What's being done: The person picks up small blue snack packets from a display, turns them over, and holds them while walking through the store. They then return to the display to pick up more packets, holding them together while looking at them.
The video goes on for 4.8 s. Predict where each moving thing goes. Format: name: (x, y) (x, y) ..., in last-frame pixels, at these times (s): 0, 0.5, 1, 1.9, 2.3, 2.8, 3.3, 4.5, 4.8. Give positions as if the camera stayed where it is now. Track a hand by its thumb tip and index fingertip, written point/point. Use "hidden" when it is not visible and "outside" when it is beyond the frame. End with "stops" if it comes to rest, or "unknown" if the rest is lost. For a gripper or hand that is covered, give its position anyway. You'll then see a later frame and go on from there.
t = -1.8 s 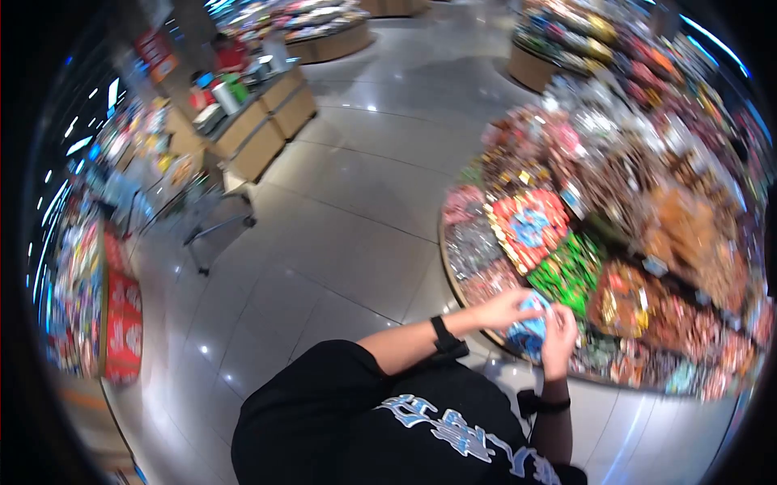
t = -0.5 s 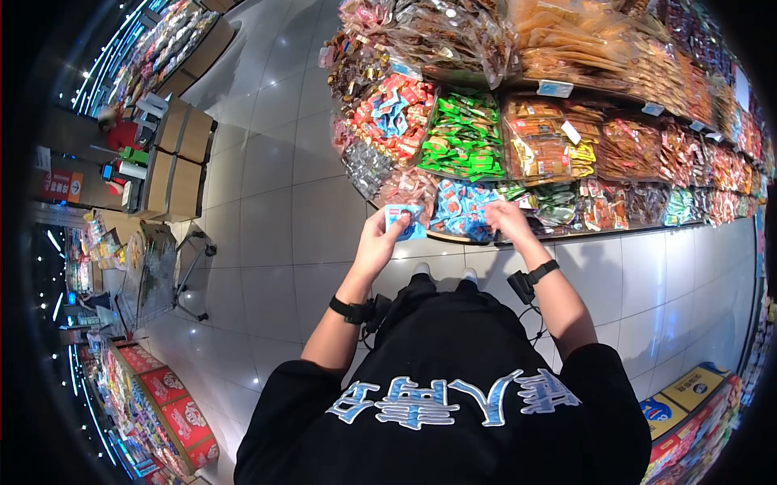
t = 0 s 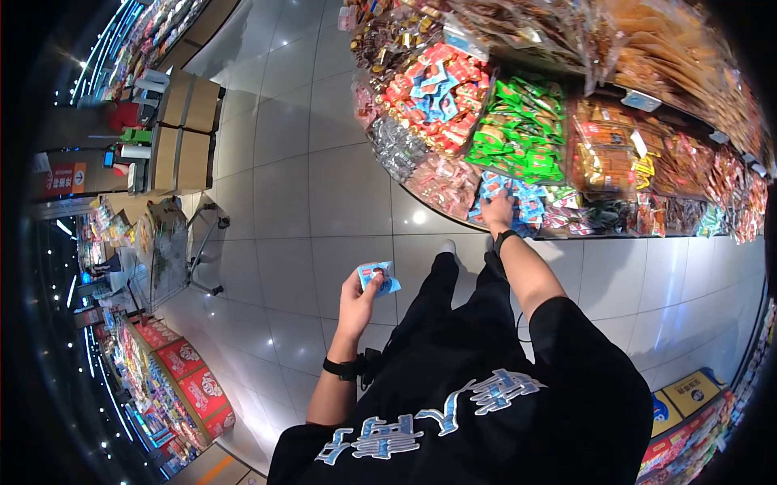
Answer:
bunch of small blue snack packets: (379, 279) (352, 268) (352, 259) (459, 234) (546, 252) (566, 272) (568, 301) (523, 475) outside
left hand: (380, 273)/(383, 268) (354, 264)/(357, 259) (353, 256)/(356, 251) (457, 224)/(467, 224) (534, 221)/(541, 221) (561, 249)/(566, 243) (566, 275)/(572, 265) (528, 473)/(530, 469) outside
right hand: (480, 199)/(500, 194) (485, 180)/(506, 188) (507, 188)/(518, 188) (535, 231)/(533, 215) (569, 266)/(556, 259) (580, 307)/(584, 293) (576, 344)/(585, 323) (522, 481)/(527, 473) outside

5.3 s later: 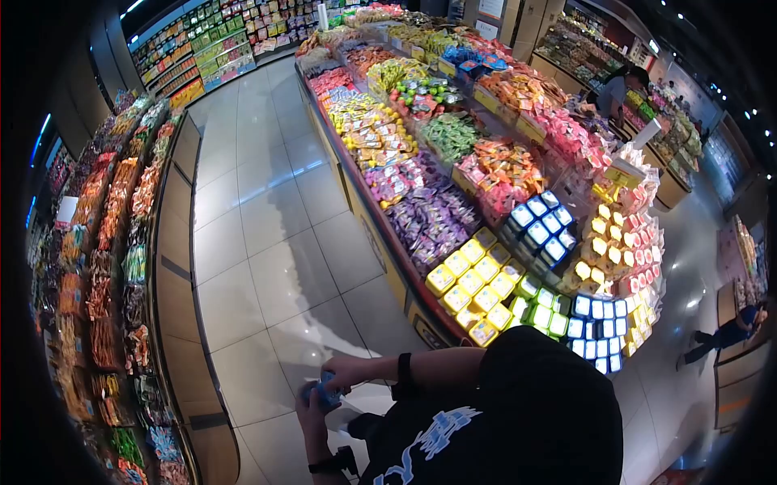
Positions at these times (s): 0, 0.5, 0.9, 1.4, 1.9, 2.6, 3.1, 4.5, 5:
bunch of small blue snack packets: (323, 390) (408, 444) (489, 476) (568, 444) (627, 434) (672, 412) (687, 352) (665, 427) (642, 459)
left hand: (313, 389)/(314, 382) (406, 443)/(399, 435) (488, 478)/(481, 468) (573, 444)/(567, 436) (635, 430)/(625, 429) (675, 410)/(667, 411) (690, 350)/(685, 349) (669, 424)/(662, 427) (645, 455)/(636, 460)
right hand: (329, 388)/(329, 381) (417, 441)/(412, 432) (497, 474)/(490, 468) (571, 440)/(559, 437) (627, 430)/(617, 432) (674, 410)/(666, 409) (687, 350)/(681, 347) (670, 425)/(661, 424) (648, 453)/(637, 455)

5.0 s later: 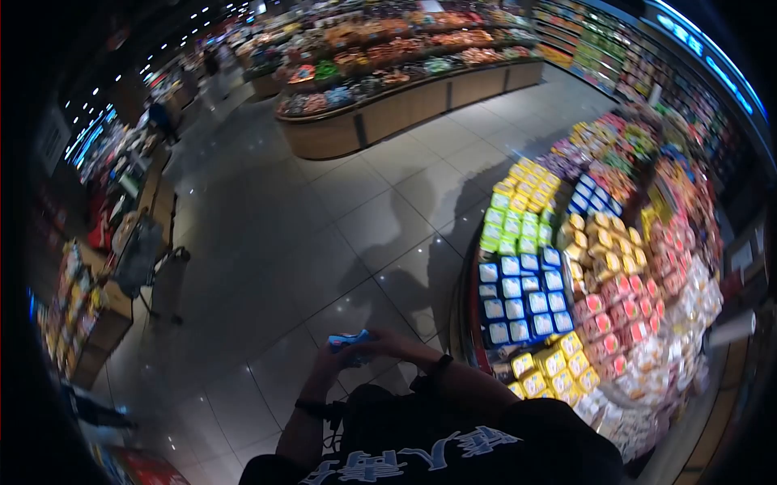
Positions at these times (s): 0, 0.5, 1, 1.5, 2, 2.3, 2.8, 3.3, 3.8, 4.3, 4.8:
bunch of small blue snack packets: (348, 343) (332, 264) (302, 214) (312, 143) (313, 98) (306, 84) (306, 76) (328, 61) (320, 60) (306, 54) (310, 49)
left hand: (354, 345)/(351, 337) (332, 263)/(334, 260) (301, 212)/(307, 209) (309, 138)/(310, 139) (310, 95)/(311, 94) (301, 81)/(305, 80) (303, 74)/(304, 75) (326, 58)/(328, 61) (318, 56)/(321, 58) (305, 51)/(307, 51) (308, 48)/(308, 48)
right hand: (356, 346)/(359, 342) (336, 262)/(339, 264) (301, 217)/(307, 212) (318, 138)/(320, 140) (316, 93)/(318, 95) (310, 81)/(311, 83) (310, 71)/(311, 74) (330, 57)/(331, 58) (322, 56)/(322, 57) (314, 49)/(314, 49) (314, 46)/(314, 45)

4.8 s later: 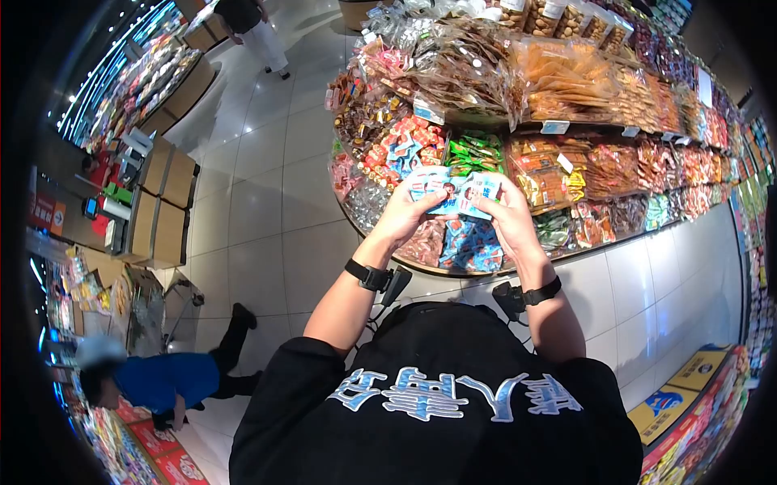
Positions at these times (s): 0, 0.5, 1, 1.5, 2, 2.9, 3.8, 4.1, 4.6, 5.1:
bunch of small blue snack packets: (449, 193) (490, 198) (484, 201) (444, 191) (414, 128) (417, 135) stops
left hand: (443, 193)/(443, 172) (495, 201)/(485, 178) (495, 207)/(486, 187) (430, 180)/(433, 185) (392, 118)/(387, 111) (404, 139)/(394, 122) (418, 244)/(404, 226) (420, 269)/(408, 253) (408, 294)/(405, 284) (396, 304)/(394, 297)
right hand: (475, 198)/(477, 180) (513, 205)/(522, 201) (503, 211)/(502, 194) (444, 186)/(444, 181) (422, 125)/(429, 122) (439, 134)/(443, 130) (476, 264)/(492, 240) (473, 259)/(488, 236) (479, 255)/(491, 239) (485, 255)/(491, 246)

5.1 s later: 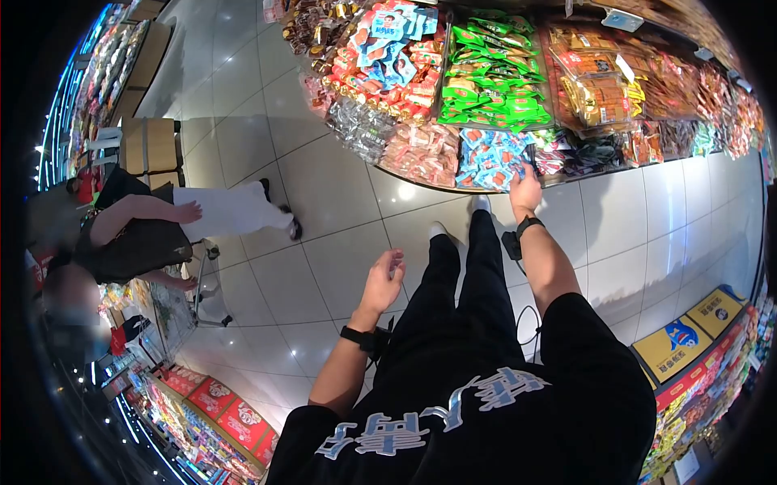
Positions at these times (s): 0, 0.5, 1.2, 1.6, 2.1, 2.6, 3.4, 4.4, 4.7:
bunch of blue and white snack packets: hidden hidden (521, 176) (468, 171) (371, 216) (320, 236) (345, 222) (451, 77) (412, 76)
small light blue snack packets: hidden hidden hidden hidden hidden hidden hidden (554, 95) (487, 89)
left hand: (402, 265)/(400, 252) (403, 270)/(403, 261) (453, 229)/(447, 226) (450, 186)/(482, 167) (369, 218)/(381, 198) (305, 235)/(316, 208) (345, 236)/(344, 186) (495, 99)/(456, 54) (444, 79)/(433, 43)
right hand: (515, 176)/(523, 164) (524, 174)/(531, 167) (516, 178)/(514, 167) (475, 185)/(463, 158) (392, 211)/(393, 188) (387, 240)/(328, 214) (377, 247)/(370, 205) (551, 105)/(546, 66) (479, 91)/(461, 74)

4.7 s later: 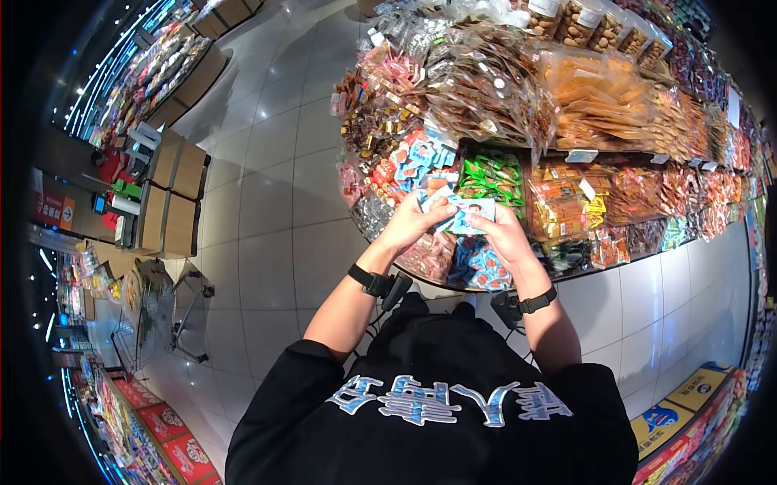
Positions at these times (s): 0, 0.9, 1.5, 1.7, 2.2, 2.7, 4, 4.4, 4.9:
bunch of blue and white snack packets: (437, 204) (376, 162) (408, 167) (435, 164) (481, 186) (490, 194) (466, 213) (464, 220) (479, 249)
small light blue snack packets: (475, 216) (422, 199) (463, 181) (502, 190) (524, 223) (524, 241) (556, 240) (548, 236) (522, 245)
left hand: (454, 209)/(451, 185) (375, 171)/(380, 151) (392, 138)/(424, 145) (440, 173)/(442, 137) (471, 181)/(482, 171) (477, 187)/(497, 181) (460, 201)/(487, 195) (440, 185)/(497, 199) (484, 214)/(498, 229)
right hand: (470, 217)/(463, 206) (409, 207)/(418, 194) (472, 182)/(484, 161) (506, 190)/(507, 170) (526, 222)/(522, 203) (527, 241)/(524, 226) (566, 244)/(566, 221) (557, 239)/(559, 215) (524, 250)/(523, 223)

